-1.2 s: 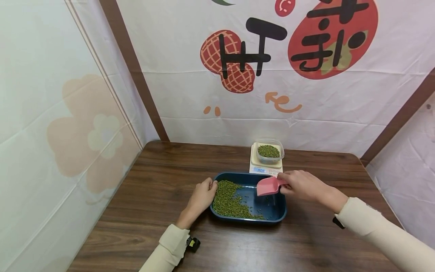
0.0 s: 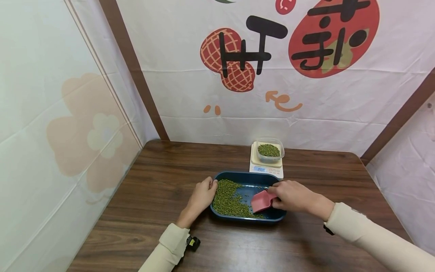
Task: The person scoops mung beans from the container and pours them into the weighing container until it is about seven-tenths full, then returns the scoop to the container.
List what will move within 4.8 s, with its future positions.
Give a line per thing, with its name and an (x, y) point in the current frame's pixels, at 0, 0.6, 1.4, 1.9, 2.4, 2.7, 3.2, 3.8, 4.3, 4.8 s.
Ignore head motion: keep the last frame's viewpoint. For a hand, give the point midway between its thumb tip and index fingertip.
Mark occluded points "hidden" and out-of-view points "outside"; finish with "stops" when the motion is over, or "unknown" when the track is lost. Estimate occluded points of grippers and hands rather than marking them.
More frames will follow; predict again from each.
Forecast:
pink plastic scoop: (262, 200) (254, 201) (246, 202) (242, 202) (237, 202) (236, 202) (234, 201) (234, 198) (235, 197) (239, 194)
right hand: (263, 198) (255, 201) (246, 203) (241, 203) (236, 203) (235, 202) (234, 202) (236, 199) (239, 197) (244, 194)

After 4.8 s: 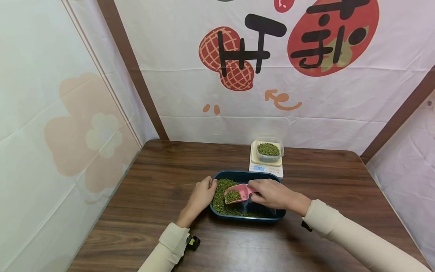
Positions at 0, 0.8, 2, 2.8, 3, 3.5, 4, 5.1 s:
pink plastic scoop: (239, 193) (246, 181) (257, 166) (267, 157) (269, 154) (273, 149) (277, 148) (281, 147)
right hand: (243, 194) (251, 183) (260, 168) (270, 161) (272, 158) (275, 154) (278, 152) (280, 151)

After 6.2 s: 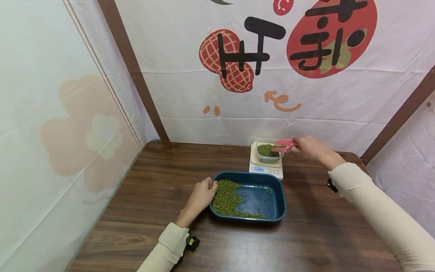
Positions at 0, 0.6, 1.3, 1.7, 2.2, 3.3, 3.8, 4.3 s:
pink plastic scoop: (283, 146) (285, 145) (285, 145) (282, 147) (274, 151) (253, 173) (245, 187) (243, 193)
right hand: (283, 148) (286, 148) (286, 148) (282, 149) (275, 152) (256, 173) (248, 185) (246, 193)

